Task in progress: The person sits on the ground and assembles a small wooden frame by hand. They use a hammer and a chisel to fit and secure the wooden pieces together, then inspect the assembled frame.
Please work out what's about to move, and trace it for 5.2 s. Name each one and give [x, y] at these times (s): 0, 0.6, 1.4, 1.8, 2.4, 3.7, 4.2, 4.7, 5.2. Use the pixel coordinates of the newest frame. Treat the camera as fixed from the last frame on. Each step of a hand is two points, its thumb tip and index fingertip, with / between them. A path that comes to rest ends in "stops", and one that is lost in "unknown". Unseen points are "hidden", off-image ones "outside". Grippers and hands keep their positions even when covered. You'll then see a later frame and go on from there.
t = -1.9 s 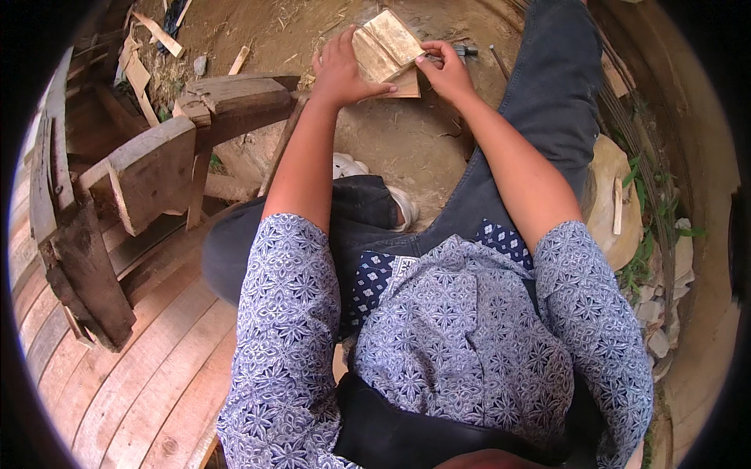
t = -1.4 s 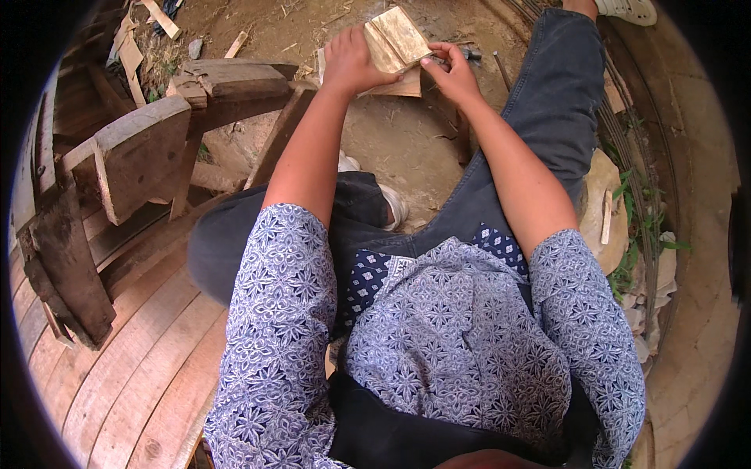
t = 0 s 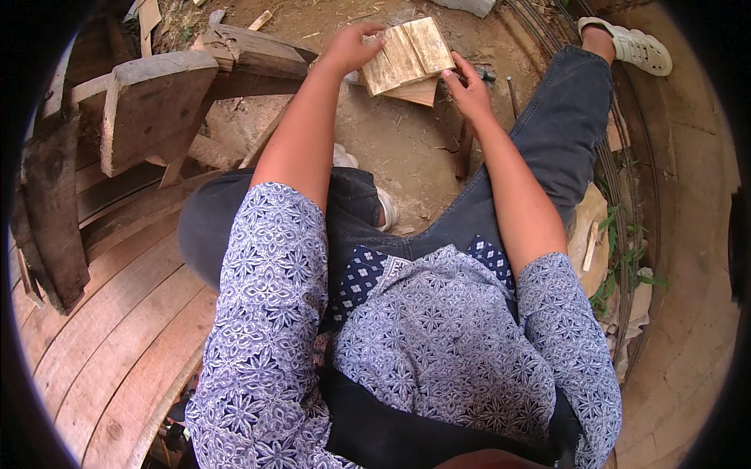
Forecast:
small wooden frame with slat backing: [406, 55] [406, 57] [415, 50] [396, 23] [467, 16] [457, 21] [451, 25] [446, 27] [440, 35]
left hand: [388, 40]/[383, 26] [393, 46]/[384, 31] [409, 83]/[430, 37] [378, 1]/[399, 7] outside outside outside outside [357, 5]/outside
right hand: [445, 70]/[453, 54] [421, 76]/[454, 58] [421, 74]/[449, 56] [477, 34]/[468, 31] [536, 32]/outside [512, 28]/[510, 4] [503, 25]/[499, 6] [490, 30]/[492, 8] [482, 35]/[479, 14]

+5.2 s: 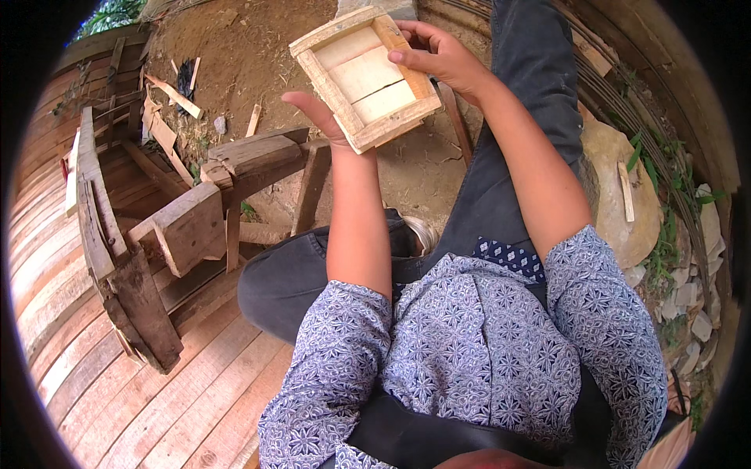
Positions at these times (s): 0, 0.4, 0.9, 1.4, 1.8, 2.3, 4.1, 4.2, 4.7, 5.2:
small wooden frame with slat backing: [365, 77] [369, 73] [376, 49] [380, 43] [382, 43] [383, 41] [376, 58] [362, 57] [357, 106] [363, 108]
left hand: [283, 102]/[334, 44] [340, 84]/[361, 39] [340, 56]/[354, 36] [352, 32]/[352, 33] [356, 34]/[354, 34] [355, 35]/[354, 34] [370, 64]/[355, 55] [373, 70]/[346, 59] [369, 129]/[358, 110] [376, 138]/[329, 99]
right hand: [390, 56]/[389, 33] [400, 48]/[390, 49] [414, 32]/[401, 47] [415, 28]/[405, 40] [421, 28]/[404, 37] [435, 19]/[415, 20] [406, 43]/[398, 59] [403, 56]/[402, 70] [408, 71]/[410, 80] [397, 100]/[404, 93]

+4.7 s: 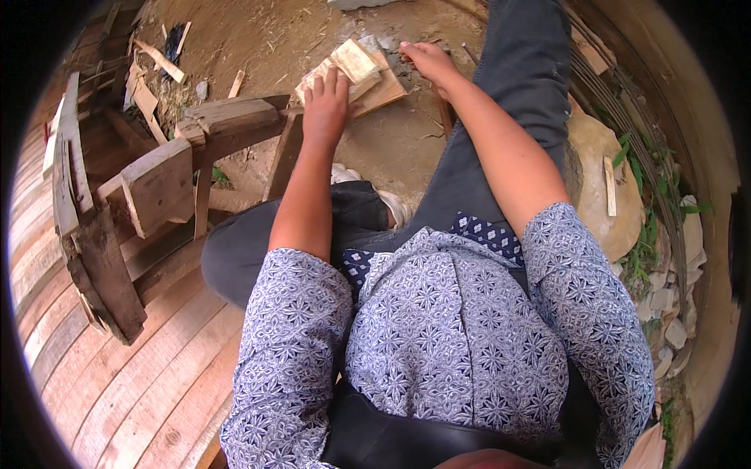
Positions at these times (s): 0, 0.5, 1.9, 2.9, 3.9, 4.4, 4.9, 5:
small wooden frame with slat backing: [341, 75] [347, 78] [358, 75] [341, 85] stops
left hand: [351, 99]/[342, 79] [357, 109]/[314, 66] [375, 99]/[332, 56] [295, 11]/[302, 10] [89, 254]/[88, 251] unknown
right hand: [399, 45]/[399, 55] [383, 72]/[392, 67] [401, 74]/[404, 63] [427, 66]/[424, 63] [421, 59]/[423, 62] [422, 65]/[415, 66] [418, 69]/[413, 70] [424, 72]/[423, 73]

